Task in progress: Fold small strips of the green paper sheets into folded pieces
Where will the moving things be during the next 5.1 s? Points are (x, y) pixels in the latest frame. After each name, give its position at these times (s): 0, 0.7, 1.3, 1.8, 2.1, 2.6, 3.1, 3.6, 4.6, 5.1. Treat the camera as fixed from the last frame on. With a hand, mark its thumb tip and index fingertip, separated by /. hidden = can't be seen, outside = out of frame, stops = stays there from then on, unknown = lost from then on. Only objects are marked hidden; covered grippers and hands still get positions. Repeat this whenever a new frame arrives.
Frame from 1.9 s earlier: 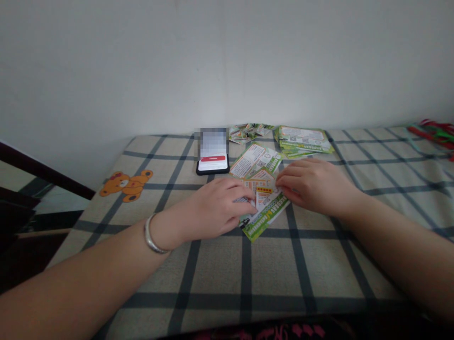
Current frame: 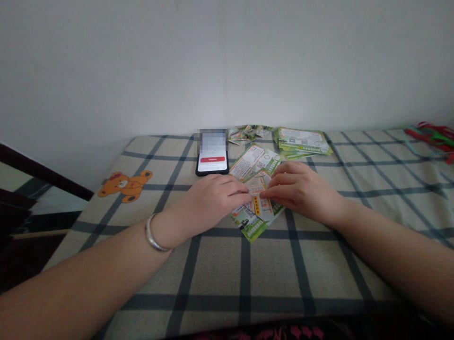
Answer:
small printed paper strip: (259, 201) (256, 200) (253, 203) (253, 203) (253, 203) (252, 202) (251, 198) (250, 194) stops
left hand: (241, 202)/(251, 198) (245, 205)/(247, 203) (251, 212)/(249, 202) (246, 213)/(246, 201) (247, 213)/(243, 204) (244, 207)/(238, 209) (247, 204)/(239, 205) (246, 202)/(237, 201) (246, 199)/(235, 202) (244, 198)/(234, 200)
right hand: (269, 198)/(260, 197) (268, 201)/(267, 202) (263, 208)/(265, 209) (259, 209)/(259, 205) (262, 212)/(261, 206) (260, 213)/(260, 209) (258, 203)/(262, 207) (258, 196)/(260, 201) (254, 198)/(259, 199) (254, 198)/(259, 198)

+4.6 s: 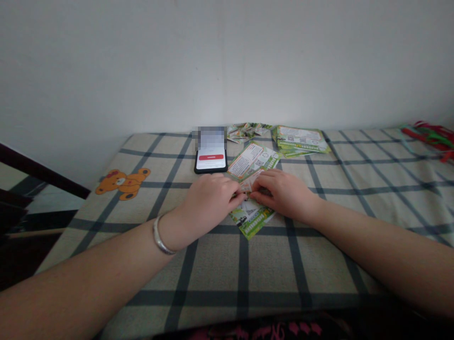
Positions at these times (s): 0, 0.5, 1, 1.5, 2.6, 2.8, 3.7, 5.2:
small printed paper strip: (247, 190) (246, 189) (249, 189) (253, 193) stops
left hand: (243, 195)/(233, 199) (242, 195)/(232, 197) (241, 197)/(241, 196) (241, 200)/(243, 198) (244, 203)/(253, 199) (245, 204)/(253, 198) (231, 199)/(238, 205) (239, 203)/(250, 188)
right hand: (252, 195)/(257, 196) (251, 195)/(257, 195) (252, 193)/(259, 191) (259, 195)/(264, 192) (265, 196)/(259, 200) (266, 200)/(256, 203) (282, 195)/(270, 203) (268, 198)/(265, 192)

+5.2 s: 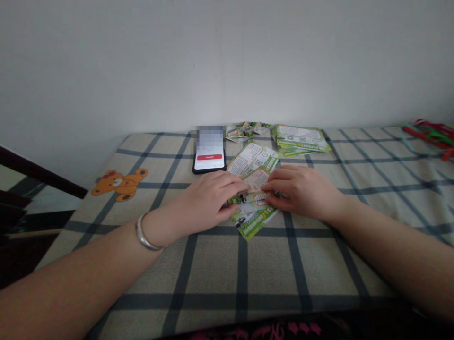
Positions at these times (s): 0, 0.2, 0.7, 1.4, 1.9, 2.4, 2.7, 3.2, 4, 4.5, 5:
left hand: (237, 205)/(248, 189) (242, 207)/(249, 181) (237, 201)/(251, 172) (239, 194)/(248, 187) (240, 202)/(240, 201) (236, 196)/(241, 194) (233, 192)/(241, 193) (238, 202)/(245, 203) (237, 201)/(246, 202) (233, 206)/(245, 204) (246, 207)/(237, 207)
right hand: (267, 200)/(264, 193) (266, 200)/(264, 194) (264, 197)/(261, 189) (267, 192)/(270, 194) (265, 198)/(267, 198) (273, 193)/(266, 190) (270, 200)/(263, 198) (262, 212)/(259, 209) (262, 206)/(261, 203) (258, 208)/(262, 207) (258, 201)/(258, 202)

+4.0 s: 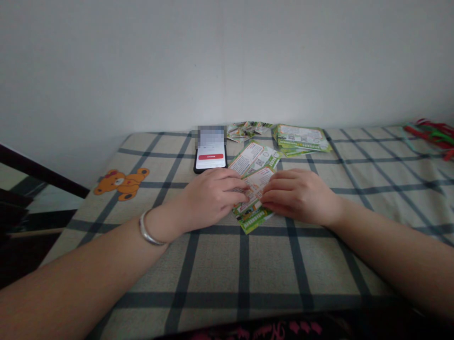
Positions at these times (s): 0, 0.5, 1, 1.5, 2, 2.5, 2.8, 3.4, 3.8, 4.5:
small printed paper strip: (253, 199) (251, 197) (252, 195) (251, 193) (251, 191) (250, 190) (252, 190) (258, 193) stops
left hand: (239, 199)/(248, 201) (235, 205)/(247, 203) (249, 206)/(239, 206) (247, 199)/(239, 200) (246, 199)/(240, 199) (245, 197)/(240, 196) (243, 196)/(241, 191) (249, 205)/(256, 201) stops
right hand: (264, 204)/(263, 202) (260, 206)/(264, 206) (260, 200)/(260, 201) (258, 197)/(260, 199) (259, 197)/(260, 198) (259, 195)/(261, 196) (264, 196)/(263, 197) (267, 195)/(265, 195) (269, 194)/(268, 194) (268, 204)/(266, 205)

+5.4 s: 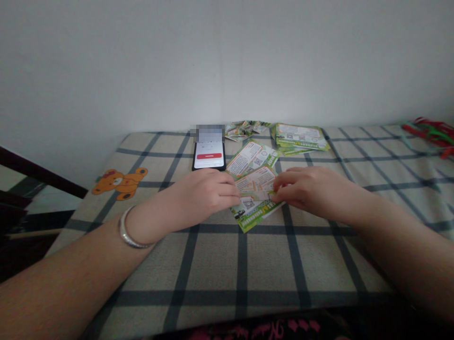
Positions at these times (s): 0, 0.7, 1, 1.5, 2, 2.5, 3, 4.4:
left hand: (233, 200)/(241, 203) (229, 198)/(235, 207) (226, 198)/(232, 206) (230, 199)/(227, 202) (237, 201)/(239, 200) (239, 200)/(248, 183) (242, 202)/(257, 186) (247, 199)/(244, 196)
right hand: (285, 197)/(277, 204) (289, 196)/(281, 204) (290, 197)/(283, 205) (288, 187)/(286, 190) (270, 192)/(269, 188) (264, 199)/(262, 192) (265, 197)/(264, 195) (260, 198)/(259, 194)

